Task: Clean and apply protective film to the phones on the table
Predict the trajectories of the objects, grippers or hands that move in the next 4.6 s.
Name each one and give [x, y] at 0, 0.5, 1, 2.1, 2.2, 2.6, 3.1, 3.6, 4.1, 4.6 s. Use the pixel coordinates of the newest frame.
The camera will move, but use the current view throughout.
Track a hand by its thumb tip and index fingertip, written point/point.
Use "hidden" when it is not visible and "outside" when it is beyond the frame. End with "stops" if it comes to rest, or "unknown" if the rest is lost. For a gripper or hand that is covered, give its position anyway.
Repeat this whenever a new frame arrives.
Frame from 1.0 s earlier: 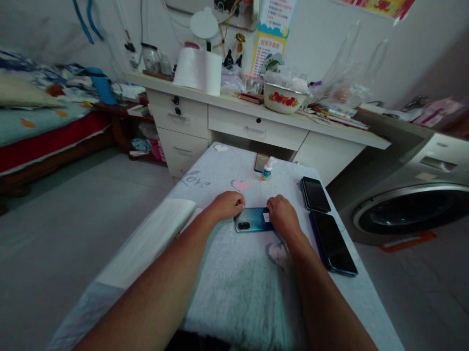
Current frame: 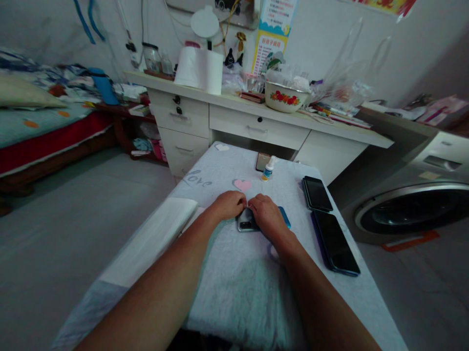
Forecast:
small white cleaning wipe: [248, 205] hidden hidden hidden hidden [286, 212] [291, 222] [287, 222] [275, 223] [282, 222]
right hand: [252, 205]/[249, 208] [271, 204]/[269, 207] [283, 204]/[280, 207] [286, 208]/[284, 210] [285, 206]/[283, 208] [288, 213]/[286, 214] [296, 227]/[294, 229] [292, 226]/[288, 230] [280, 225]/[276, 229] [286, 223]/[282, 226]

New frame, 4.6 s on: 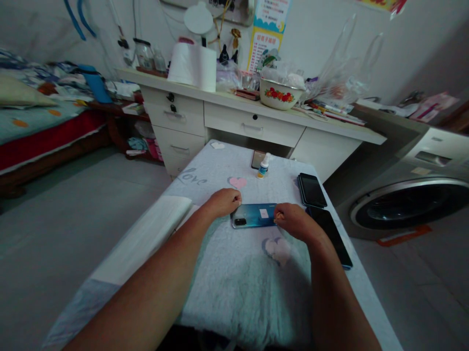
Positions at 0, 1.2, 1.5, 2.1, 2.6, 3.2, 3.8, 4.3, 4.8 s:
small white cleaning wipe: [276, 217] [275, 217] [260, 219] [253, 223] [272, 217] [250, 218] [269, 214] [259, 212] [256, 210]
right hand: [280, 219]/[276, 222] [277, 216]/[275, 218] [262, 218]/[260, 223] [259, 225]/[253, 228] [275, 216]/[270, 218] [252, 216]/[249, 219] [272, 211]/[268, 214] [262, 210]/[258, 212] [258, 209]/[255, 211]

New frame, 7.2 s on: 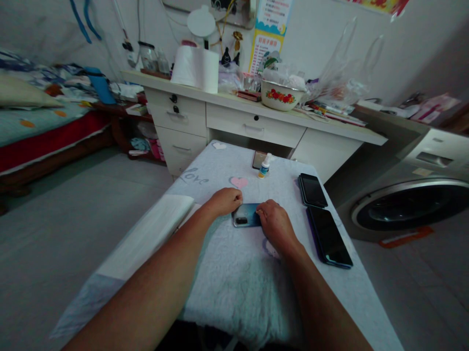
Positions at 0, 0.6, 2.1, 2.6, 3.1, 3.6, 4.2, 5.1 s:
small white cleaning wipe: [257, 212] [263, 213] [273, 214] [262, 214] [253, 218] [267, 216] [258, 218] [248, 222]
right hand: [261, 210]/[256, 213] [267, 210]/[262, 213] [276, 210]/[272, 214] [265, 212]/[260, 215] [257, 216]/[252, 219] [271, 212]/[266, 216] [263, 217]/[257, 219] [253, 220]/[248, 226]

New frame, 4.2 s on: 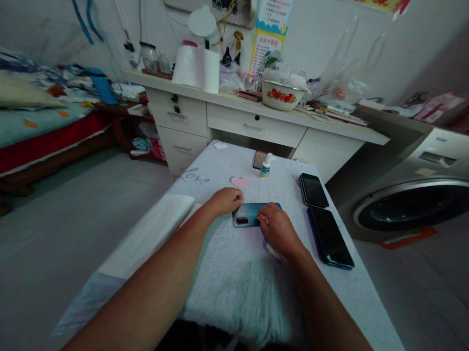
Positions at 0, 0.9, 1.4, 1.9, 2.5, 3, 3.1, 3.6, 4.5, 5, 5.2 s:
small white cleaning wipe: [259, 218] [249, 221] [259, 221] [278, 219] [271, 217] [255, 219] [255, 219] [271, 214] [272, 212] [256, 213] [255, 213]
right hand: [264, 217]/[258, 219] [254, 220]/[249, 225] [265, 220]/[260, 224] [283, 219]/[278, 221] [275, 215]/[270, 218] [260, 219]/[254, 222] [260, 219]/[254, 221] [274, 213]/[270, 215] [276, 210]/[271, 213] [260, 212]/[255, 216] [260, 212]/[255, 216]

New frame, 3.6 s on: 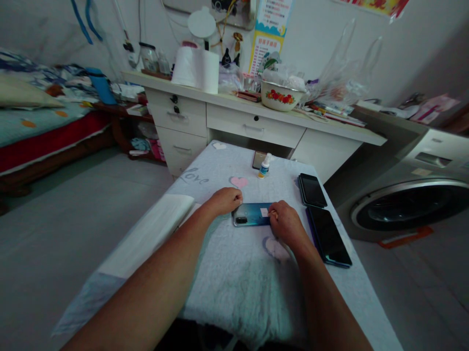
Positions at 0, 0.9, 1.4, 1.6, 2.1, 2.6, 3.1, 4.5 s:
small white cleaning wipe: [270, 214] [271, 211] [255, 212] [254, 213] [268, 210] [279, 208] [260, 209] [277, 207]
right hand: [273, 212]/[269, 214] [275, 210]/[270, 212] [260, 212]/[254, 215] [260, 212]/[254, 215] [272, 209]/[268, 211] [283, 207]/[280, 209] [263, 209]/[259, 211] [281, 205]/[276, 207]

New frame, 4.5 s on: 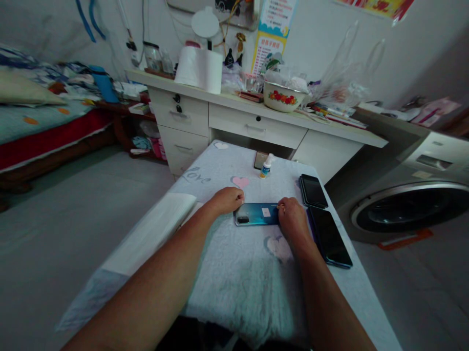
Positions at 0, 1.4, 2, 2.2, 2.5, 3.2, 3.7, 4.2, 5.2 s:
right hand: [282, 205]/[278, 207] [263, 209]/[258, 211] [281, 205]/[277, 208] [283, 206]/[280, 207] [281, 205]/[277, 207] [265, 206]/[260, 209] [257, 208]/[253, 211] [263, 208]/[258, 209] [284, 204]/[280, 204]

